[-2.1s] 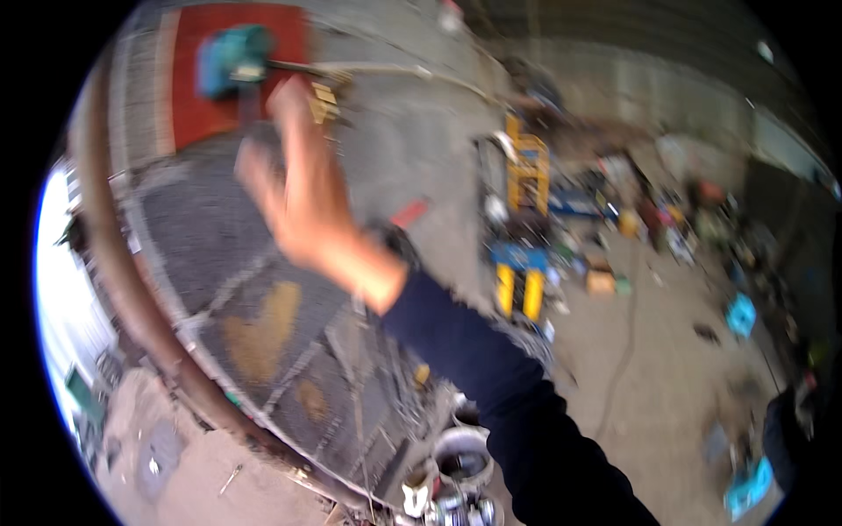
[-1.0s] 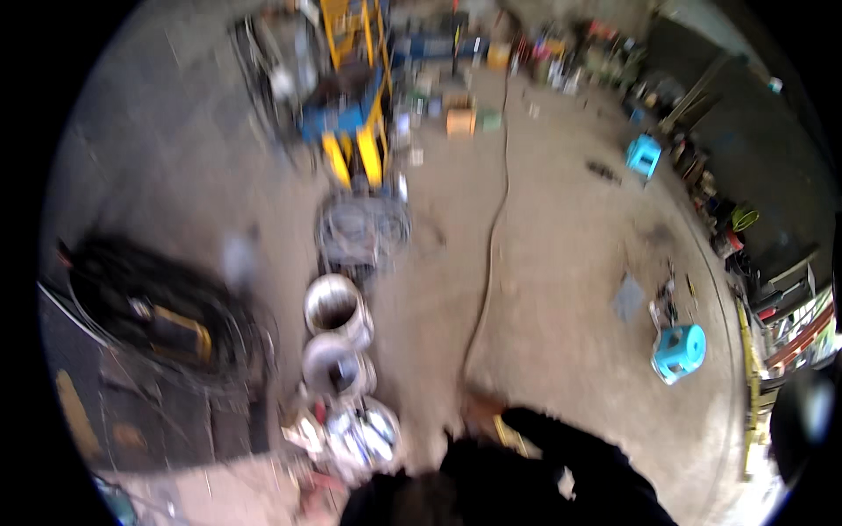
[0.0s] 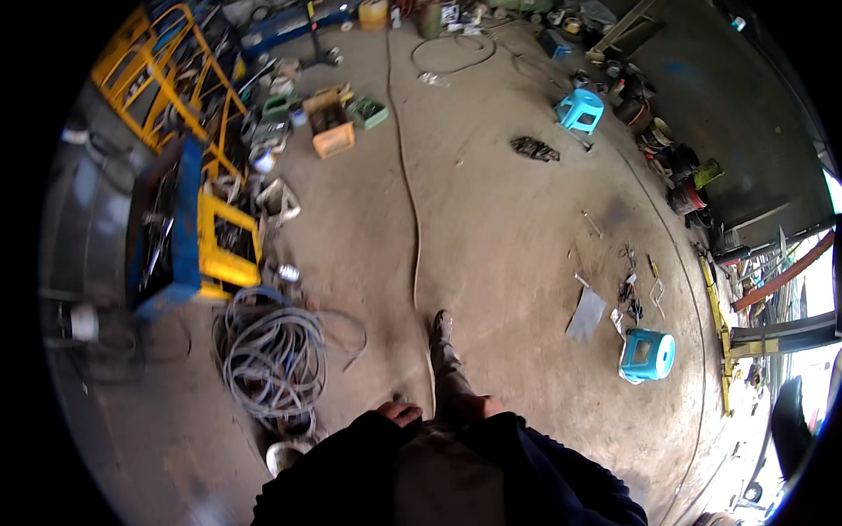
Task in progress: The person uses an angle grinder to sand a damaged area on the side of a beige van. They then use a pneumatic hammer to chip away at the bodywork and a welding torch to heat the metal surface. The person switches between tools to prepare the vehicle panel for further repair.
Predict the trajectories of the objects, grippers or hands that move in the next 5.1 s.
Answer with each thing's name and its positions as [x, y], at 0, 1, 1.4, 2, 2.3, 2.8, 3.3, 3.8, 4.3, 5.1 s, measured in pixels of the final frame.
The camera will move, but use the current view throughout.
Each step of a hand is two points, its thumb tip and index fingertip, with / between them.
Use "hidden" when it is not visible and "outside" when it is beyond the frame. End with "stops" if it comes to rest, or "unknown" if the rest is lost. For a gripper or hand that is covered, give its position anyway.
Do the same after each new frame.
left hand: [419, 410]/[416, 411] [412, 93]/[406, 100] [370, 77]/[369, 81] [361, 33]/[360, 37] [345, 16]/[345, 20] [332, 18]/[332, 22] [297, 8]/[297, 10] outside outside outside
right hand: [461, 404]/[463, 402] [478, 108]/[479, 112] [479, 87]/[479, 87] [404, 14]/[404, 16] [401, 15]/[400, 17] outside outside [301, 2]/[301, 5] [266, 2]/[266, 5] [258, 1]/[259, 4]

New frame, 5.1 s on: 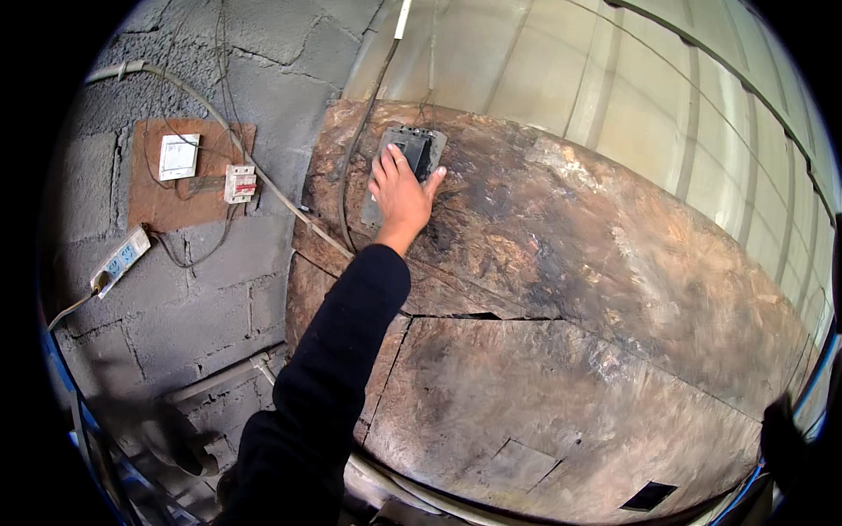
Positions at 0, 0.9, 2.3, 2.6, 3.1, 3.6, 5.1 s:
left hand: [439, 172]/[389, 147] outside outside unknown

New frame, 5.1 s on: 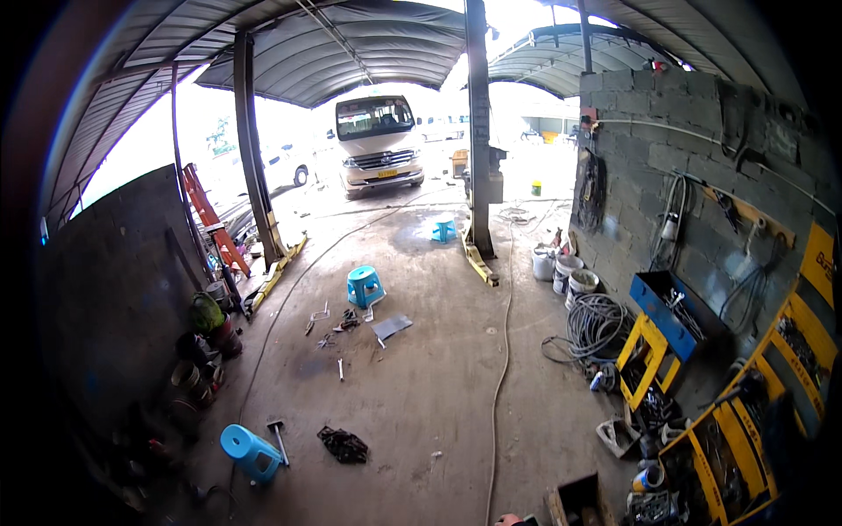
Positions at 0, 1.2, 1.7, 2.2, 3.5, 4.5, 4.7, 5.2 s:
left hand: outside [379, 355]/[377, 360] [369, 314]/[367, 319] [369, 274]/[366, 274] [366, 225]/[364, 228] [372, 205]/[371, 206] [377, 200]/[375, 202] [383, 199]/[381, 201]
right hand: outside [455, 378]/[460, 380] [424, 314]/[425, 316] [418, 281]/[420, 283] [399, 231]/[400, 234] [397, 213]/[398, 215] [401, 207]/[402, 209] [405, 200]/[405, 201]

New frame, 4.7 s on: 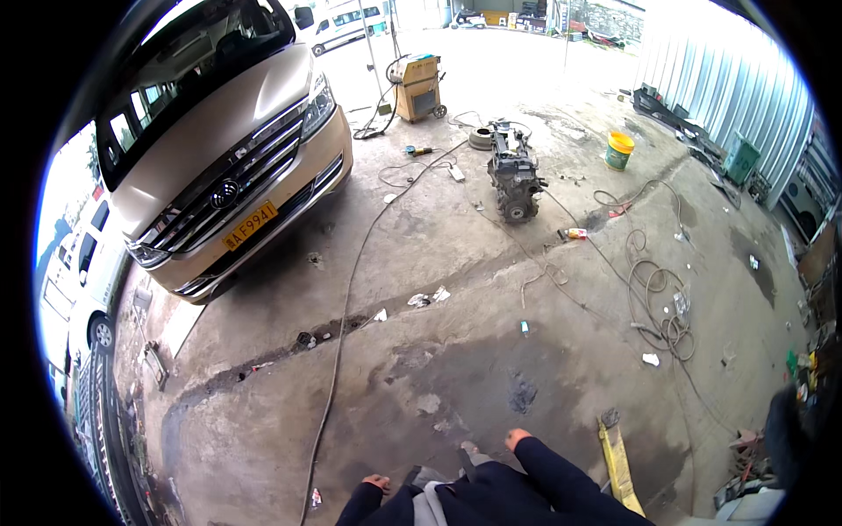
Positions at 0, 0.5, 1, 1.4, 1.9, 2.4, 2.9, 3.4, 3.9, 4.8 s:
left hand: [387, 477]/[383, 480] [363, 335]/[357, 340] [356, 236]/[353, 242] [367, 179]/[368, 185] [366, 133]/[364, 138] [354, 120]/[351, 123] [319, 108]/[315, 108] [301, 106]/[299, 104] stops
right hand: [502, 441]/[505, 438] [464, 317]/[465, 319] [440, 237]/[442, 240] [426, 165]/[427, 168] [402, 142]/[403, 144] [394, 120]/[395, 121] [372, 105]/[373, 107] [377, 113]/[378, 115] [362, 112]/[362, 114] [365, 113]/[365, 115]

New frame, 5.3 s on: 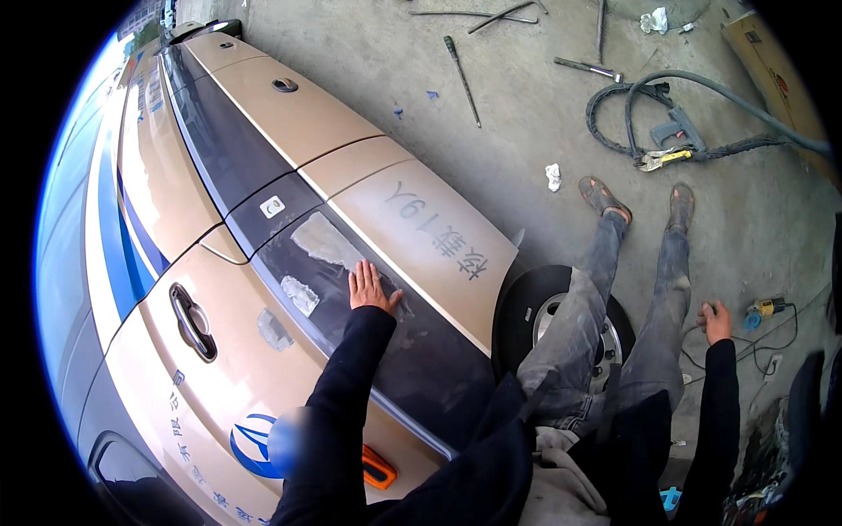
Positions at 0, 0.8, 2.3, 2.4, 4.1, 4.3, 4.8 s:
yellow and black angle grinder: [764, 309] [764, 309] [764, 309] [764, 309] [770, 303] [735, 315] [618, 250]
left hand: [401, 290]/[370, 262] [424, 311]/[393, 282] [588, 307]/[563, 270] [596, 301]/[570, 268] [774, 345]/[764, 345] [752, 322]/[765, 324] [616, 260]/[626, 258]
right hand: [705, 304]/[703, 304] [695, 294]/[692, 296] [664, 303]/[669, 300] [698, 301]/[703, 298] [782, 330]/[784, 322] [750, 356]/[762, 336] [663, 382]/[657, 354]

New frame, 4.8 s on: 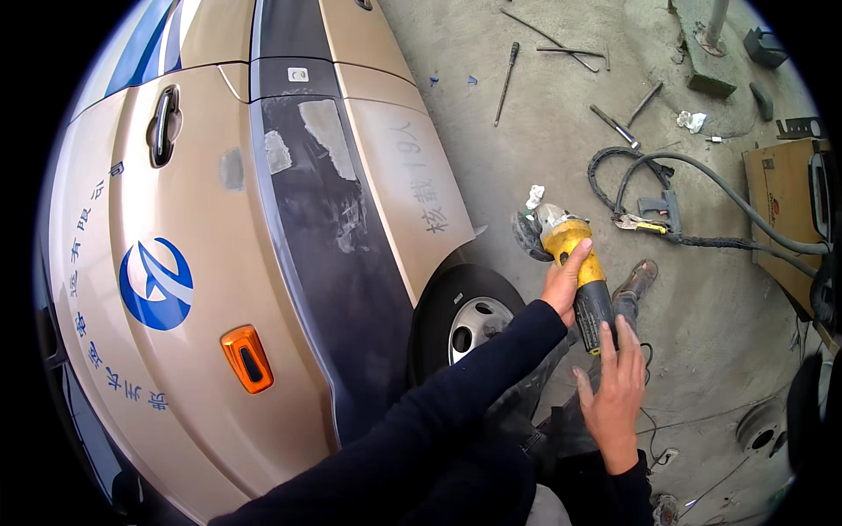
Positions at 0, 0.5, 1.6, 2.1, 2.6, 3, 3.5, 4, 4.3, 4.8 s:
yellow and black angle grinder: [576, 260] [530, 217] [399, 221] [398, 217] [397, 221] [396, 217] [395, 218] [386, 215] [426, 217] [523, 213]
left hand: [586, 242]/[590, 254] [539, 196]/[542, 207] [404, 203]/[403, 207] [401, 201]/[400, 204] [404, 207]/[402, 210] [404, 203]/[403, 206] [403, 204]/[402, 206] [393, 203]/[393, 206] [428, 202]/[433, 207] [521, 185]/[536, 203]
right hand: [598, 370]/[606, 327] [556, 304]/[544, 254] [397, 244]/[407, 223] [397, 242]/[406, 222] [398, 247]/[408, 225] [399, 245]/[409, 225] [398, 246]/[409, 224] [390, 245]/[400, 223] [418, 248]/[445, 211] [525, 316]/[558, 255]

